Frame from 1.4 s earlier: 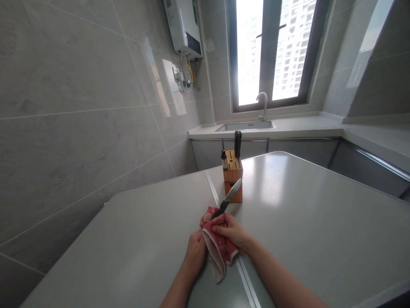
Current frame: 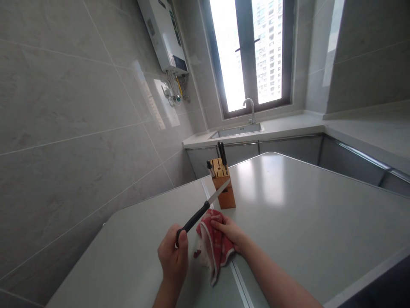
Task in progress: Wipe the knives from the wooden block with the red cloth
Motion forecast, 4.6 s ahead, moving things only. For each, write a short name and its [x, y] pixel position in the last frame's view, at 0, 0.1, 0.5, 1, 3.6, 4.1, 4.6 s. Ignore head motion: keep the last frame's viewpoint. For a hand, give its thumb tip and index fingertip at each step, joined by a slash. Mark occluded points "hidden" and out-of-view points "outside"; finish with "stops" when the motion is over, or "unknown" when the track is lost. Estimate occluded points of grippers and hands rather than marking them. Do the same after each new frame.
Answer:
red cloth: [215, 242] [215, 242] [216, 243] [217, 242] [216, 242] [217, 250] [217, 242]
small black-handled knife: [205, 208] [205, 199] [206, 176] [209, 172] [214, 168] stops
left hand: [183, 232]/[185, 241] [183, 222]/[180, 237] [200, 177]/[192, 195] [210, 170]/[201, 187] unknown

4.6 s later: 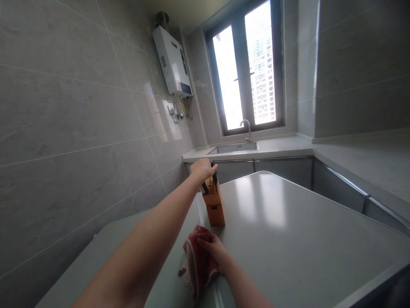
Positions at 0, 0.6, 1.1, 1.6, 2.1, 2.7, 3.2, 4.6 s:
red cloth: [200, 259] [199, 258] [199, 260] [198, 260] [197, 262] [196, 262] [200, 259] [201, 268]
black-handled cleaver: [214, 174] [214, 169] [202, 159] [163, 145] [138, 209] [158, 224] [176, 253] [185, 253]
left hand: [219, 165]/[209, 167] [215, 157]/[209, 163] [187, 127]/[186, 138] [89, 128]/[107, 142] [79, 227]/[90, 233] [135, 236]/[133, 244] [165, 285]/[162, 278] [168, 284]/[179, 290]
right hand: [199, 240]/[197, 235] [199, 240]/[197, 235] [199, 240]/[197, 235] [199, 240]/[198, 237] [197, 240]/[196, 239] [198, 235]/[197, 237] [202, 231]/[198, 238] [199, 235]/[197, 238]

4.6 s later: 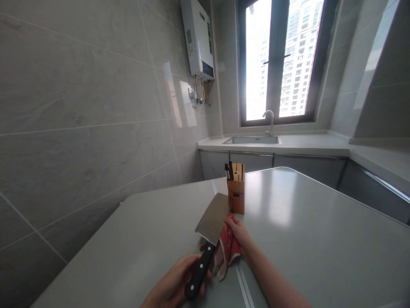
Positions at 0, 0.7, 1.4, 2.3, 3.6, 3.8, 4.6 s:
red cloth: [227, 246] [220, 238] [227, 230] [220, 233] [229, 235] [225, 231] hidden
black-handled cleaver: [211, 230] [199, 201] [210, 210] [201, 207] [213, 212] stops
left hand: [201, 253]/[209, 260] [200, 232]/[199, 235] [206, 241]/[207, 238] [200, 236]/[201, 236] [207, 244]/[208, 243] stops
right hand: [225, 217]/[223, 219] [223, 218]/[220, 220] [234, 208]/[224, 212] [223, 214]/[222, 217] [235, 210]/[226, 215] [231, 216]/[225, 217] unknown

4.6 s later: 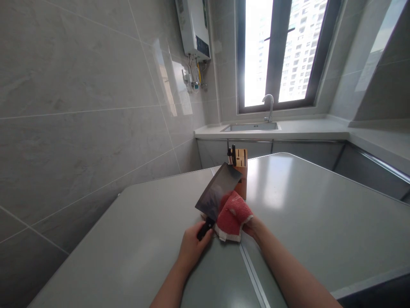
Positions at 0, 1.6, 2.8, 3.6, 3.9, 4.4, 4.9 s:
red cloth: hidden [234, 229] [230, 215] [231, 205] stops
black-handled cleaver: [216, 198] [211, 197] [203, 193] [205, 193] [208, 194] stops
left hand: [211, 230]/[212, 229] [208, 227]/[208, 224] [204, 226]/[203, 223] [205, 225]/[203, 222] [206, 226]/[206, 223] stops

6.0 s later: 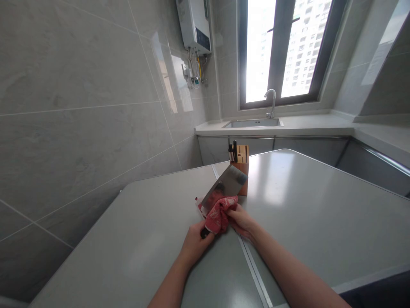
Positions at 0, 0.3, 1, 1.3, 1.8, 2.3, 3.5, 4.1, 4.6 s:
red cloth: [220, 214] [221, 214] [242, 198] [231, 206] [228, 209] [235, 203] [226, 207] stops
black-handled cleaver: [220, 193] [222, 193] [224, 206] [221, 200] [221, 198] [222, 203] [225, 191] [225, 191] [222, 195]
left hand: [215, 230]/[214, 233] [216, 231]/[216, 234] [218, 234]/[216, 233] [216, 231]/[215, 231] [217, 231]/[216, 230] [217, 232]/[215, 231] [214, 230]/[212, 234] [214, 229]/[212, 233] [206, 220]/[213, 231]
right hand: [223, 208]/[221, 203] [222, 206]/[222, 201] [247, 187]/[245, 186] [234, 194]/[233, 192] [231, 197]/[230, 194] [238, 191]/[237, 190] [227, 203]/[228, 197] [230, 198]/[230, 194] [232, 197]/[231, 193]

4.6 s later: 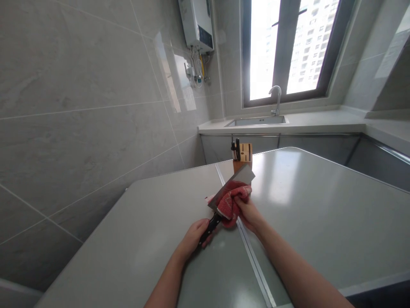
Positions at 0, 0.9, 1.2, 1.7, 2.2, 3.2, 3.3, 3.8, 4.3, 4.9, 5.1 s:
red cloth: [232, 204] [231, 201] [230, 205] [234, 207] [242, 200] [224, 210] [224, 210] [234, 199] [236, 198] [229, 204] [238, 198]
black-handled cleaver: [225, 193] [211, 185] [219, 189] [224, 193] [224, 202] [221, 189] [221, 189] [220, 198] [220, 198] [219, 193] [220, 199]
left hand: [209, 219]/[215, 230] [193, 212]/[190, 208] [198, 215]/[195, 209] [206, 217]/[202, 224] [206, 217]/[201, 224] [200, 214]/[198, 221] stops
right hand: [235, 196]/[234, 192] [242, 199]/[234, 196] [233, 201]/[231, 197] [231, 199]/[231, 194] [242, 189]/[242, 188] [226, 205]/[224, 198] [225, 206]/[223, 199] [236, 194]/[236, 190] [237, 193]/[238, 189] [231, 198]/[230, 194] [239, 192]/[238, 188]

